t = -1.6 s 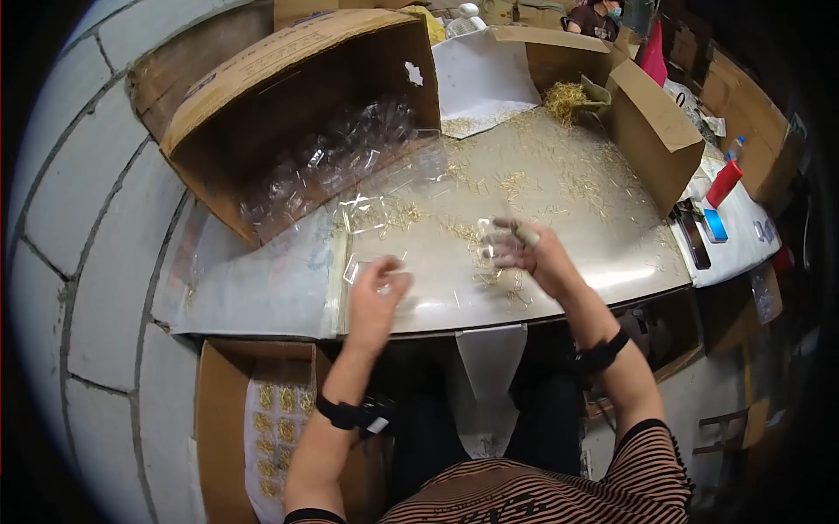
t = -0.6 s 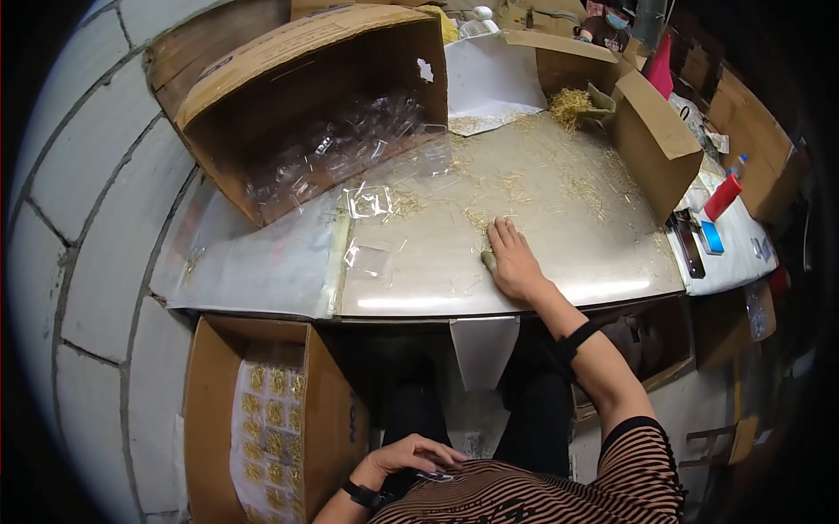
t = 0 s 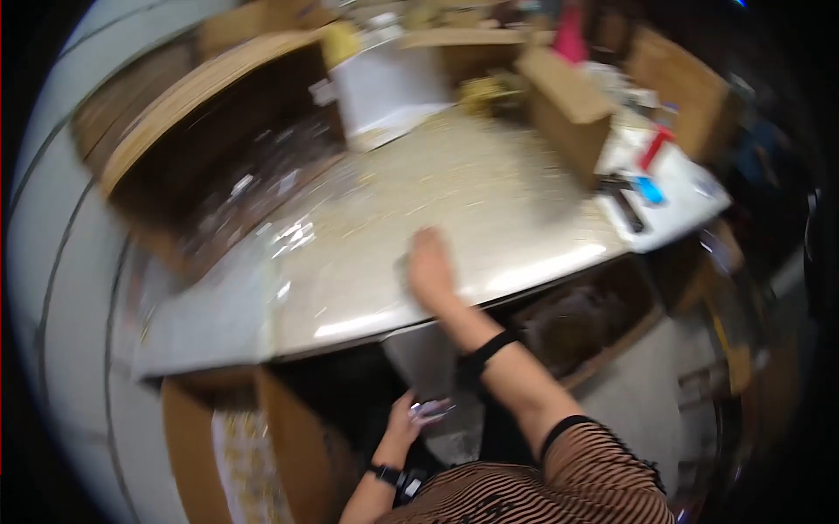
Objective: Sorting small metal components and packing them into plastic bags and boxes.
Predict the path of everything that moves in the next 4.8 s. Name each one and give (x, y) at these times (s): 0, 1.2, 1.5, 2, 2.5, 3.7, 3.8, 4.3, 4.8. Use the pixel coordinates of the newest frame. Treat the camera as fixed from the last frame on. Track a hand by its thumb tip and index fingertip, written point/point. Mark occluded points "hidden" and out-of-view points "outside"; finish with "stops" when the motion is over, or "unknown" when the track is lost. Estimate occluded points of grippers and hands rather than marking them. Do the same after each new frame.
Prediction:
small clear plastic box: (431, 410) (411, 413) (443, 406) (426, 410) (429, 419) (432, 406) (431, 408) (434, 412) (427, 425)
bunch of gold metal pins: hidden hidden (413, 366) (413, 413) (420, 427) (416, 409) (416, 411) (421, 414) (414, 438)
left hand: (412, 388)/(429, 387) (389, 393)/(405, 384) (415, 388)/(438, 384) (406, 392)/(427, 385) (421, 415)/(427, 406) (410, 387)/(424, 383) (410, 387)/(424, 383) (412, 394)/(437, 394) (411, 411)/(423, 406)
right hand: (407, 257)/(420, 232) (357, 300)/(361, 278) (435, 342)/(420, 319) (447, 412)/(426, 401) (351, 263)/(336, 250) (392, 293)/(387, 267) (374, 318)/(367, 293) (477, 394)/(461, 380) (457, 436)/(431, 420)

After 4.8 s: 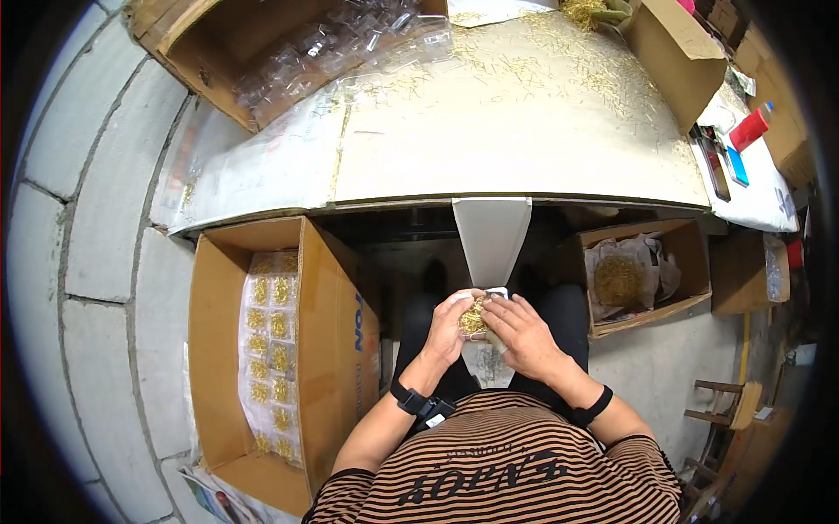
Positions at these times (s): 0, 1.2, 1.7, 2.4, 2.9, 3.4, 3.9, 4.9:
small clear plastic box: (480, 316) (483, 320) (474, 306) (442, 329) (438, 320) (479, 313) (491, 300) (468, 314)
bunch of gold metal pins: (473, 317) (479, 320) (472, 306) (439, 330) (435, 319) (478, 311) (489, 299) (465, 315)
left hand: (468, 295)/(481, 294) (471, 293)/(489, 293) (451, 285)/(470, 284) (448, 351)/(435, 307) (441, 328)/(434, 304) (459, 292)/(476, 295) (468, 272)/(489, 277) (439, 290)/(468, 292)
right hand: (506, 339)/(487, 310) (493, 332)/(488, 313) (503, 302)/(499, 272) (405, 148)/(408, 120) (520, 144)/(515, 126) (513, 165)/(507, 146) (526, 283)/(506, 254) (489, 305)/(482, 288)

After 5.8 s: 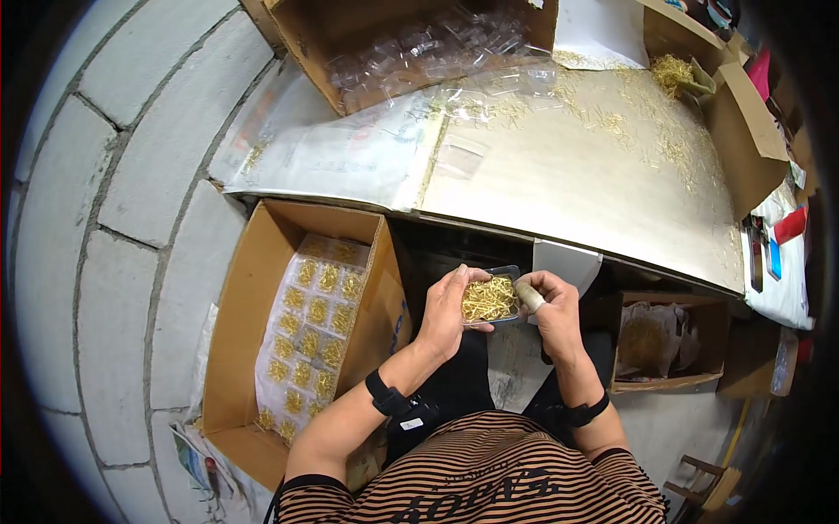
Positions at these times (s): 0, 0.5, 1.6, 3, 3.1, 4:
small clear plastic box: (489, 297) (335, 291) (274, 397) stops
bunch of gold metal pins: (489, 299) (335, 291) (276, 396) (276, 395) (275, 393) hidden
left hand: (462, 268)/(487, 276) (303, 275)/(324, 273) (266, 402)/(270, 409) (269, 399)/(265, 388) (271, 394)/(268, 387) (278, 391)/(276, 391)
right hand: (520, 285)/(515, 285) (523, 284)/(521, 259) (517, 358)/(511, 339) unknown

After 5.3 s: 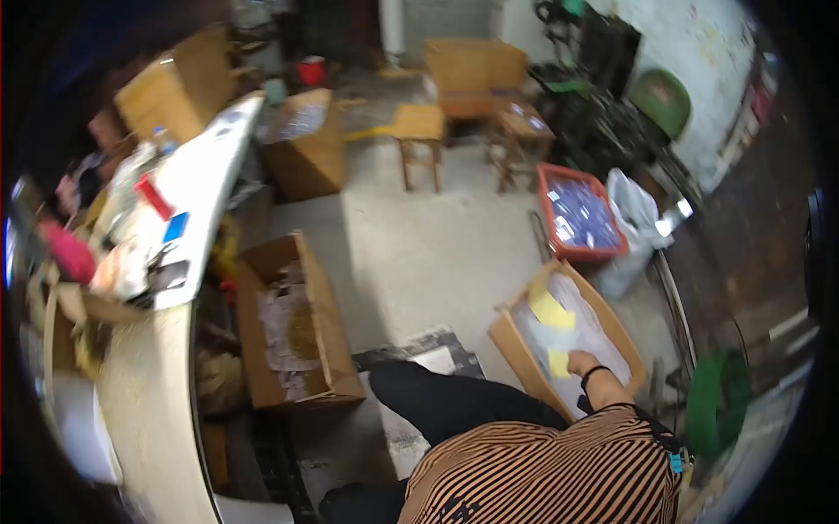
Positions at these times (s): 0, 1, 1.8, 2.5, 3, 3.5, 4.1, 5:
newspaper sheet: (579, 343) (575, 344) (572, 347) (558, 320) (379, 359) outside outside outside
left hand: outside (285, 462)/(289, 461) (308, 452)/(308, 452) (357, 392)/(360, 388) (316, 439)/(315, 434) unknown
right hand: (569, 366)/(567, 363) (500, 330)/(502, 322) (512, 325)/(514, 322) (459, 335)/(451, 333) (403, 444)/(380, 447) (396, 400)/(392, 405) (320, 377)/(323, 380) (277, 397)/(281, 400)

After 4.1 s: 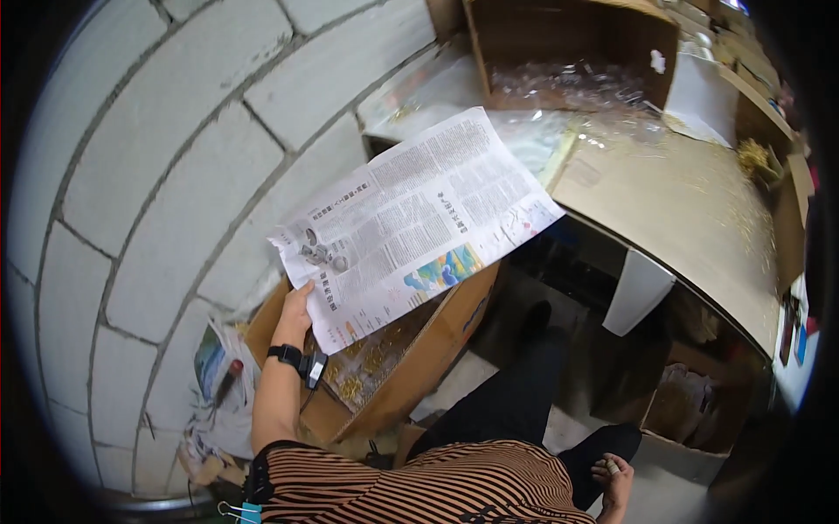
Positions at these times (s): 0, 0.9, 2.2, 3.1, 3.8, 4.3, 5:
newspaper sheet: (413, 225) (402, 271) (414, 272) (416, 271) (398, 289) (389, 285) (388, 290)
left hand: (315, 280)/(320, 275) (372, 310)/(360, 312) (425, 217)/(420, 214) (415, 217)/(415, 219) (434, 250)/(430, 247) stops
right hand: (613, 459)/(608, 456) (629, 408)/(624, 407) (609, 413)/(606, 410) (601, 411)/(600, 408) (454, 202)/(436, 189) (447, 230)/(440, 226) (441, 217)/(443, 220)

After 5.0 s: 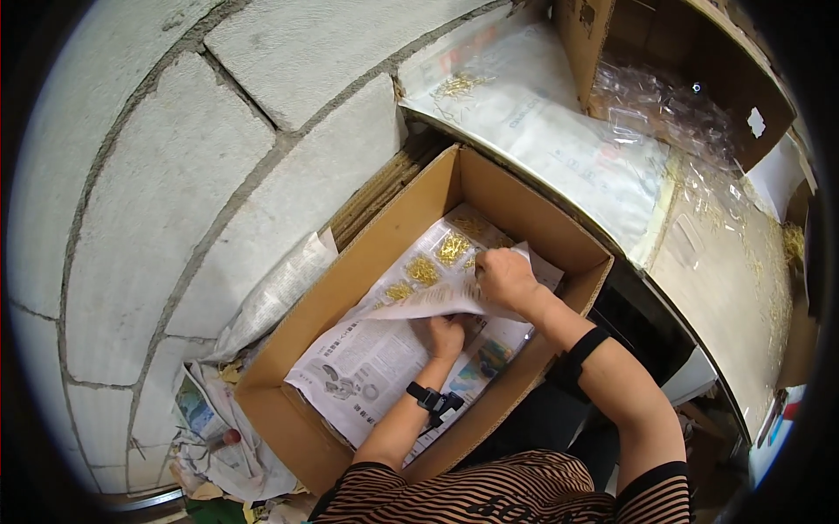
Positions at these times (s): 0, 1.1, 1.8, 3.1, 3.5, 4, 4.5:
left hand: (460, 306)/(456, 296) (471, 316)/(473, 307) (477, 327)/(475, 307) (608, 315)/(618, 299) (661, 334)/(671, 320) (631, 333)/(634, 320) (687, 435)/(690, 424)
right hand: (486, 275)/(486, 275) (490, 273)/(487, 269) (499, 270)/(499, 280) outside outside (544, 509)/(547, 503) outside

